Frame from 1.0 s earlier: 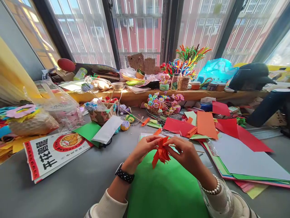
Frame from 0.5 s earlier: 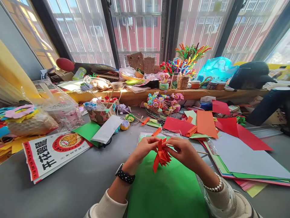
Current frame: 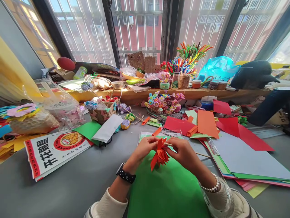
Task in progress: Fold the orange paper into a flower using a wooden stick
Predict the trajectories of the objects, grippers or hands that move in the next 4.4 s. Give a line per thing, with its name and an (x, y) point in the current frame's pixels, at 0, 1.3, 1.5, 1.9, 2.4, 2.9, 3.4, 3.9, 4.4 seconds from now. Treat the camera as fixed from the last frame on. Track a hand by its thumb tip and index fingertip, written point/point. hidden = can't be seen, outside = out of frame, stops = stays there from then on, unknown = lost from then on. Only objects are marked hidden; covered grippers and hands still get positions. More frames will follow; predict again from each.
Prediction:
orange paper flower: (161, 153) (158, 151) (158, 151) (158, 151) (160, 152) (160, 151) (159, 150) (162, 148) (158, 141)
thin wooden stick: (188, 151) (184, 149) (183, 148) (182, 149) (183, 148) (184, 148) (184, 147) (185, 146) (190, 143)
left hand: (165, 142)/(164, 145) (162, 139)/(162, 141) (161, 138)/(161, 140) (162, 139)/(162, 141) (162, 139)/(161, 141) (161, 138)/(161, 141) (161, 137)/(161, 140) (162, 141)/(160, 142) (156, 134)/(155, 135)
right hand: (165, 149)/(162, 148) (166, 147)/(160, 147) (166, 148)/(160, 148) (165, 148)/(159, 148) (167, 147)/(159, 146) (167, 147)/(160, 147) (168, 147)/(160, 146) (169, 145)/(163, 146) (172, 142)/(166, 141)

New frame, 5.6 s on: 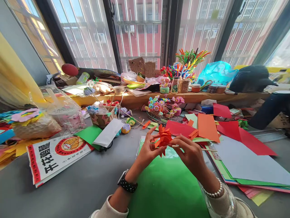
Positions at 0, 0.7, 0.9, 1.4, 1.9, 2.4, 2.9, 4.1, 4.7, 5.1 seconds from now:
orange paper flower: (164, 137) (162, 140) (162, 141) (165, 143) (159, 140) (160, 141) (162, 143) stops
thin wooden stick: (190, 148) (189, 149) (190, 150) (192, 150) (196, 148) (180, 148) (183, 150) (185, 150) (187, 149) (190, 151)
left hand: (166, 146)/(156, 128) (166, 150)/(164, 132) (168, 150)/(165, 137) (170, 152)/(166, 140) (166, 145)/(158, 134) (166, 145)/(160, 134) (168, 148)/(163, 136) (168, 148)/(165, 137) (168, 146)/(164, 137) (165, 142)/(163, 138)
right hand: (173, 144)/(170, 145) (172, 146)/(169, 146) (172, 146)/(169, 147) (175, 143)/(174, 145) (181, 139)/(176, 130) (171, 148)/(171, 148) (170, 147)/(168, 146) (170, 146)/(168, 148) (172, 145)/(169, 145) (169, 147)/(165, 145)

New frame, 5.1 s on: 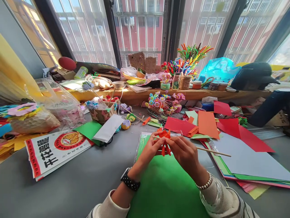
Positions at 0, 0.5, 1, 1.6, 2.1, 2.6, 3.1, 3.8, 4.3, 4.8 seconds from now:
thin wooden stick: (190, 147) (186, 146) (186, 145) (186, 146) (185, 148) stops
left hand: (166, 137)/(163, 134) (166, 137)/(162, 132) (164, 140)/(159, 128) (161, 141)/(164, 140) (163, 143)/(166, 141) (162, 143)/(166, 142) (164, 141)/(154, 125) (170, 145)/(167, 129) (170, 147)/(167, 131) (170, 147)/(167, 132)

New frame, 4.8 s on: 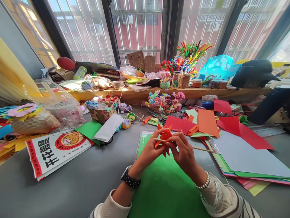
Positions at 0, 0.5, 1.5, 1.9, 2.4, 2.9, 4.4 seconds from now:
orange paper flower: (165, 137) (165, 136) (164, 137) (163, 139) (164, 140) stops
thin wooden stick: (184, 145) (184, 145) (185, 145) (186, 143) (187, 140) (187, 142) (187, 144)
left hand: (170, 146)/(167, 130) (170, 146)/(167, 131) (171, 145)/(167, 133) (169, 145)/(166, 133) (169, 148)/(166, 131) (169, 154)/(168, 132) (166, 152)/(166, 133)
right hand: (169, 142)/(168, 142) (169, 141)/(167, 142) (168, 141)/(167, 142) (168, 141)/(168, 136) (170, 148)/(171, 133) (170, 150)/(169, 134) (171, 146)/(171, 136)

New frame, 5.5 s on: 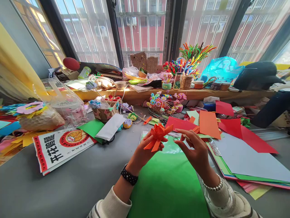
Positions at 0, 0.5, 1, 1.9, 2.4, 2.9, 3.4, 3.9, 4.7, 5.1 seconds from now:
orange paper flower: (158, 135) (160, 137) (164, 134) (167, 138) (168, 139) (171, 139) (170, 147) (171, 149) (169, 157) (170, 157)
thin wooden stick: (193, 142) (193, 143) (193, 143) (184, 145) (184, 146) (185, 146) (187, 146) (185, 145) (184, 149) (184, 149)
left hand: (154, 135)/(161, 132) (155, 135)/(165, 140) (153, 130)/(167, 137) (167, 145)/(170, 140) (167, 144)/(166, 137) (170, 148)/(170, 140) (171, 147)/(170, 142) (168, 145)/(167, 141) (169, 151)/(168, 147) (170, 151)/(167, 147)
right hand: (176, 141)/(176, 131) (177, 140)/(176, 133) (178, 140)/(178, 137) (170, 143)/(171, 142) (170, 142)/(172, 142) (173, 140)/(176, 142) (173, 139)/(177, 144) (171, 142)/(173, 141) (169, 150)/(174, 149) (170, 149)/(172, 148)

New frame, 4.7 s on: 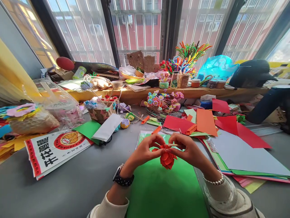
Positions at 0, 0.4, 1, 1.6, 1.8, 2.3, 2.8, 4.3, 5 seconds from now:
orange paper flower: (167, 156) (168, 156) (166, 156) (169, 158) (169, 160) (166, 151) (167, 147) (166, 158) (166, 157)

